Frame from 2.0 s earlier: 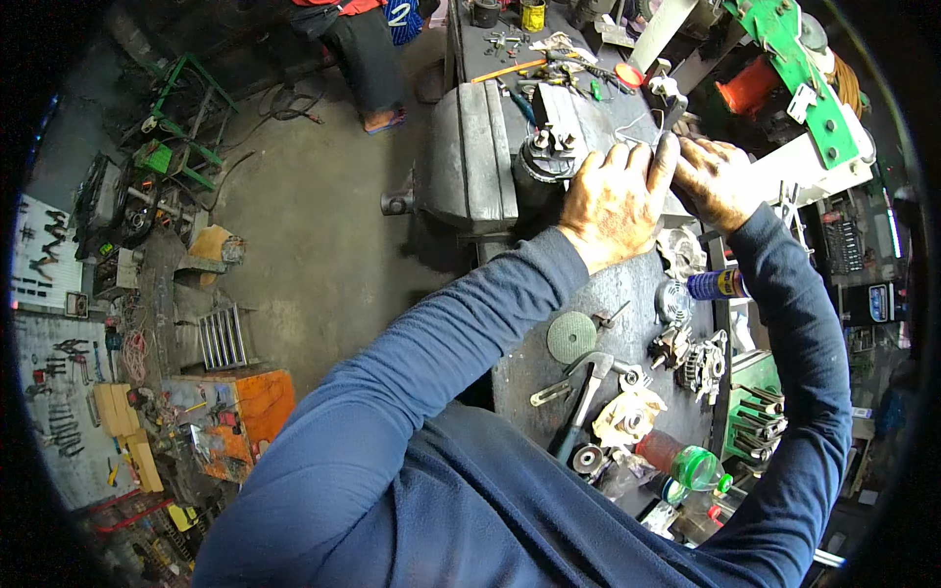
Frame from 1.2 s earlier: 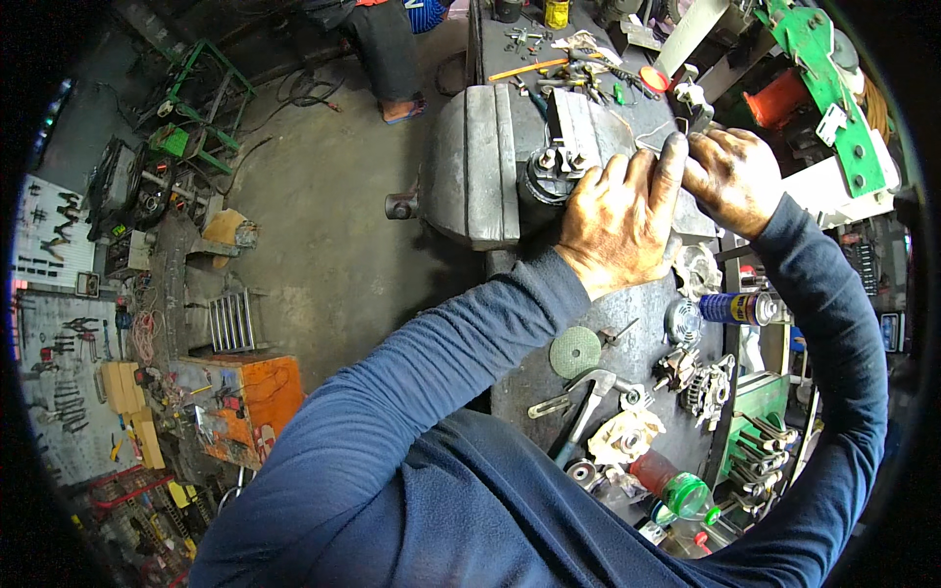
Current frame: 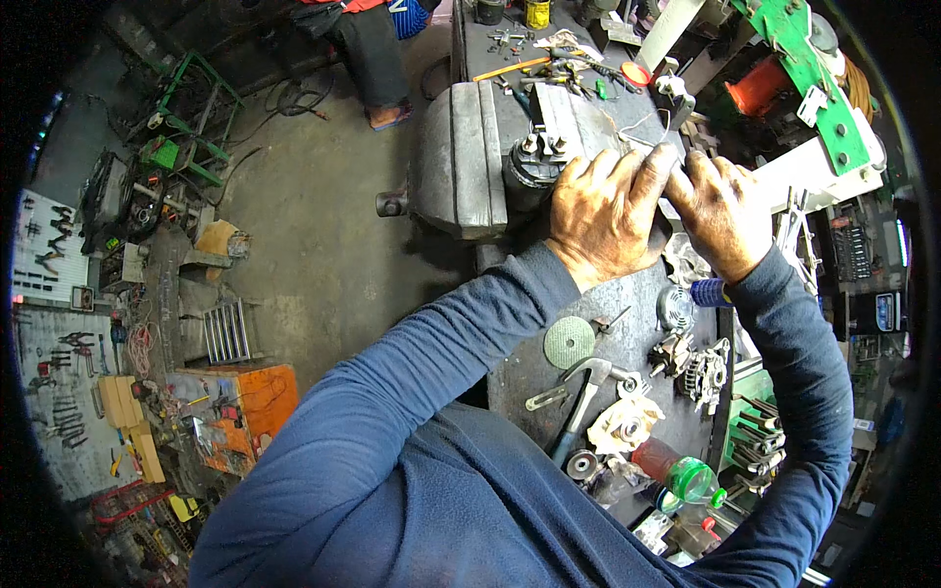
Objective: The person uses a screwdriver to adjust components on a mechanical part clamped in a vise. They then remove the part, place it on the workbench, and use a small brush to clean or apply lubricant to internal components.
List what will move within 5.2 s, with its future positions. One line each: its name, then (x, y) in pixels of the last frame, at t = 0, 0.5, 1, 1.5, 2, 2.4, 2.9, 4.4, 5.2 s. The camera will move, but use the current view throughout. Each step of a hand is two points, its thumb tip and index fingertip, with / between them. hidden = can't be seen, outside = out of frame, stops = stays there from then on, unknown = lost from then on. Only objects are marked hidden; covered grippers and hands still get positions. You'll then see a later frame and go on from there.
blue-handled screwdriver: hidden hidden hidden (668, 338) (526, 395) (507, 402) (526, 351) (490, 368) (527, 348)
left hand: (651, 220)/(668, 146) (656, 214)/(651, 123) (656, 212)/(655, 116) (450, 317)/(470, 300) (445, 191)/(464, 178) (434, 205)/(446, 191) (457, 201)/(472, 188) (482, 373)/(569, 356) (535, 335)/(602, 308)
right hand: (683, 193)/(667, 170) (673, 166)/(656, 145) (670, 147)/(659, 130) (637, 345)/(648, 344) (501, 381)/(502, 389) (485, 389)/(488, 396) (485, 352)/(522, 349) (489, 381)/(513, 375) (517, 350)/(572, 331)

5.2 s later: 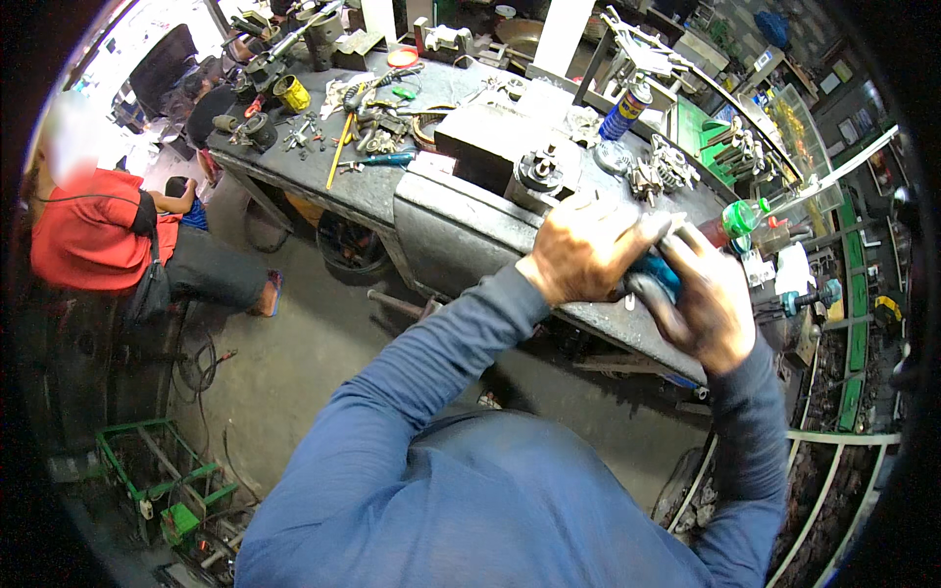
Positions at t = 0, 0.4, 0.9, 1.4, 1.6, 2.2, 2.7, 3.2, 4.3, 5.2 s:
blue-handled screwdriver: (651, 273) (609, 375) (660, 271) (637, 266) (631, 258) (647, 255) hidden hidden (645, 232) hidden
left hand: (639, 264)/(666, 209) (598, 381)/(622, 359) (632, 283)/(653, 245) (626, 268)/(619, 242) (625, 256)/(619, 234) (634, 249)/(639, 228) (642, 234)/(638, 209) (643, 222)/(643, 197) (636, 223)/(635, 206) (671, 209)/(671, 199)
right hand: (646, 282)/(657, 238) (657, 318)/(673, 306) (686, 263)/(683, 255) (686, 289)/(673, 254) (647, 282)/(648, 242) (660, 272)/(661, 242) (670, 232)/(663, 217) (684, 206)/(665, 188) (658, 244)/(650, 220) (686, 234)/(686, 228)

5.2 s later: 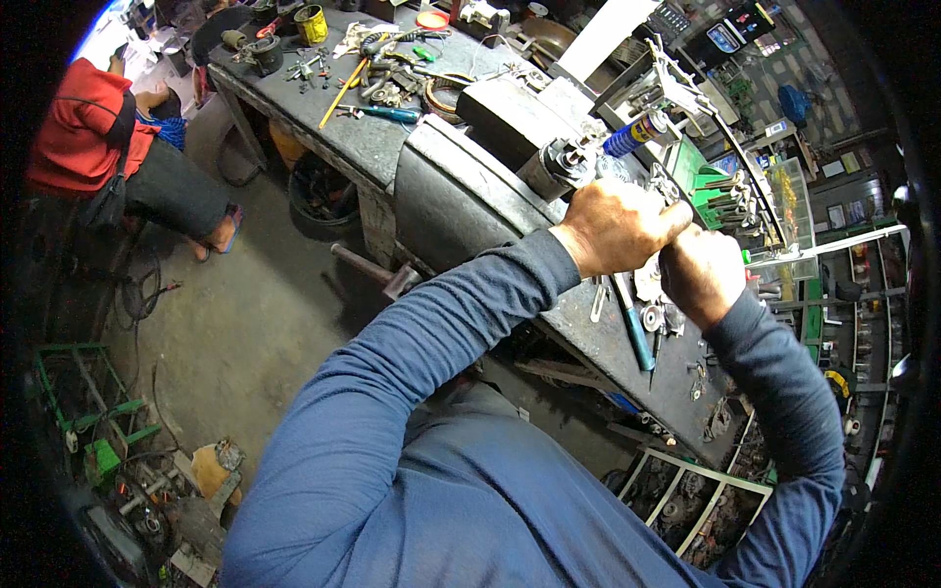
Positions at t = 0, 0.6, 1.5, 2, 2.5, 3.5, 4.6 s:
left hand: (667, 228)/(669, 218) (660, 213)/(665, 197) (650, 212)/(665, 187) (648, 232)/(669, 211) (642, 211)/(666, 183) (624, 195)/(641, 158) (638, 208)/(658, 183)
right hand: (672, 254)/(672, 249) (675, 222)/(666, 208) (669, 218)/(666, 210) (664, 252)/(660, 243) (661, 201)/(661, 193) (648, 192)/(638, 180) (657, 215)/(654, 205)

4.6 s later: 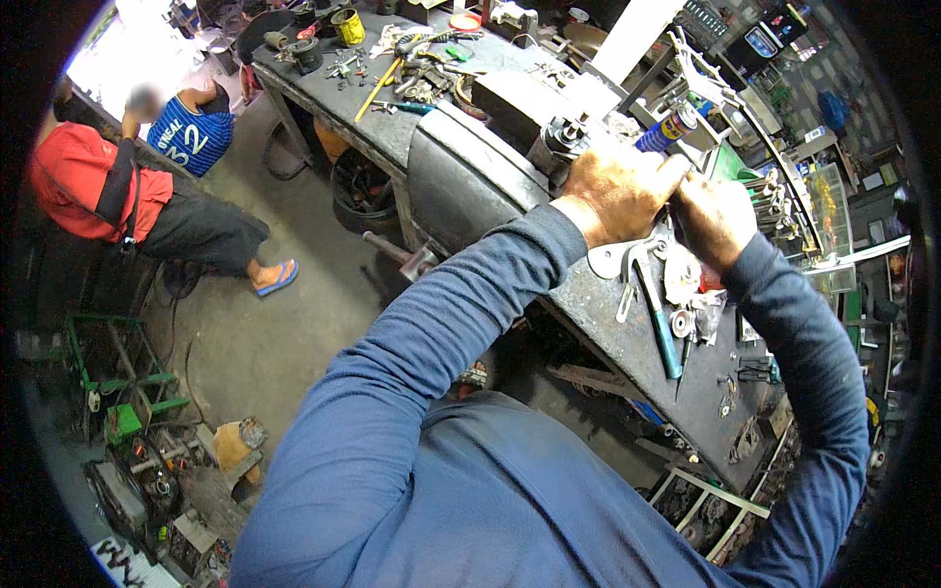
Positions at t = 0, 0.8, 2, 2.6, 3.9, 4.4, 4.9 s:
blue-handled screwdriver: hidden hidden hidden (577, 427) (611, 296) (610, 295) (593, 279)
left hand: (656, 196)/(675, 169) (664, 221)/(675, 207) (665, 186)/(672, 167) (436, 403)/(436, 379) (507, 206)/(507, 173) (503, 210)/(509, 182) (547, 195)/(523, 125)
right hand: (678, 205)/(675, 194) (674, 250)/(678, 249) (678, 196)/(675, 184) (572, 449)/(585, 431) (592, 301)/(597, 303) (589, 302)/(594, 303) (572, 292)/(580, 291)

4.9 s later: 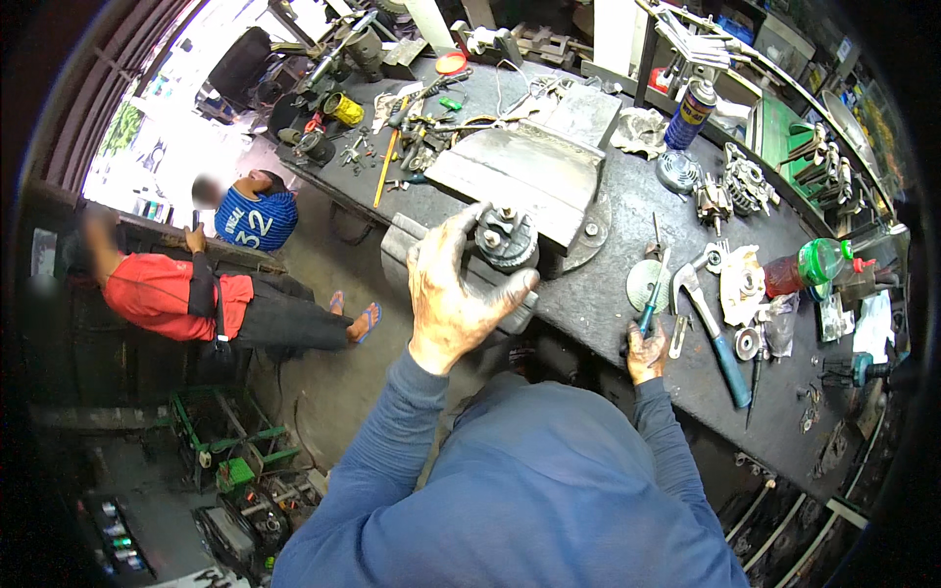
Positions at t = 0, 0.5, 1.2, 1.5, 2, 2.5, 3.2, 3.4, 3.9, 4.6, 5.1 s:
blue-handled screwdriver: (651, 304) (633, 294) (634, 292) (636, 292) (658, 289) (600, 419) (556, 389) (558, 406) (585, 379) (654, 357) (654, 379)
claw hammer with teal grip: (713, 332) (713, 332) (713, 332) (713, 332) (713, 332) (713, 332) (703, 292) (701, 289) (734, 294) (698, 433) (711, 448)
left hand: (527, 277)/(483, 209) (508, 257)/(465, 212) (439, 211)/(439, 205) (443, 239)/(441, 234) (470, 266)/(459, 253) (573, 422)/(588, 398) (572, 403)/(571, 367) (566, 422)/(570, 385) (591, 403)/(597, 361) (652, 364)/(670, 342) (652, 376)/(679, 368)
right hand: (628, 325)/(640, 319) (615, 325)/(624, 309) (618, 318)/(623, 306) (622, 314)/(626, 304) (642, 306)/(650, 300) (595, 416)/(605, 389) (704, 306)/(721, 292) (701, 299)/(712, 284) (716, 286)/(722, 280) (719, 396)/(711, 389) (732, 421)/(733, 398)

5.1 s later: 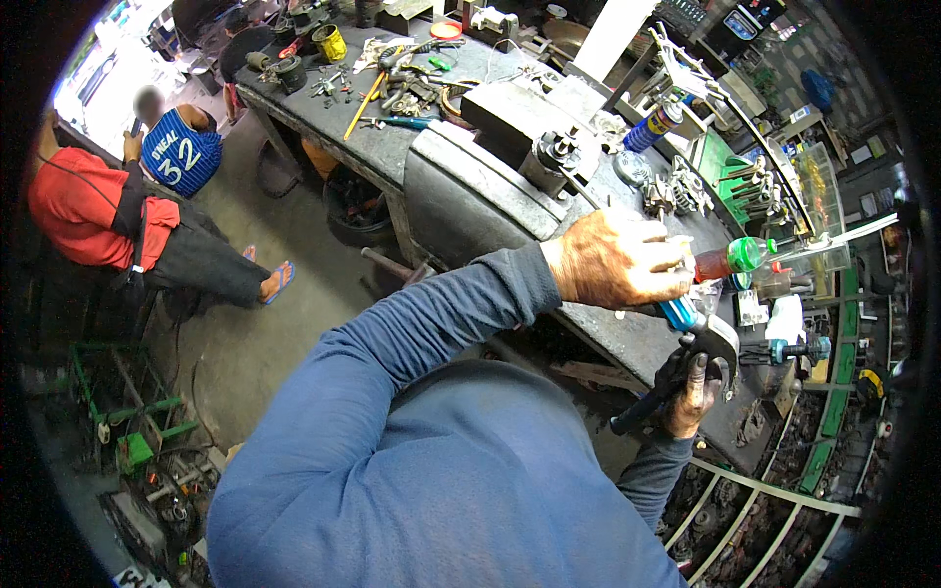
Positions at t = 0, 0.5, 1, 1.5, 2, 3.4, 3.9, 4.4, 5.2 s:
blue-handled screwdriver: (659, 291) (624, 214) (636, 259) (658, 291) (614, 373) (612, 383) (624, 382) (646, 267) (661, 264)
claw hammer with teal grip: (682, 375) (687, 365) (690, 355) (670, 358) (664, 346) (655, 353) (650, 362) (641, 350) (734, 348)
left hand: (654, 291)/(680, 279) (645, 251)/(654, 212) (639, 283)/(666, 249) (650, 296)/(675, 277) (620, 354)/(629, 338) (629, 378)/(631, 362) (634, 365)/(633, 343) (653, 280)/(657, 249) (663, 267)/(667, 238)
right hand: (694, 355)/(688, 340) (712, 356)/(706, 338) (719, 344)/(706, 328) (692, 333)/(672, 336) (678, 327)/(662, 329) (633, 339)/(632, 335) (629, 345)/(631, 336) (643, 330)/(636, 332) (751, 373)/(743, 328)

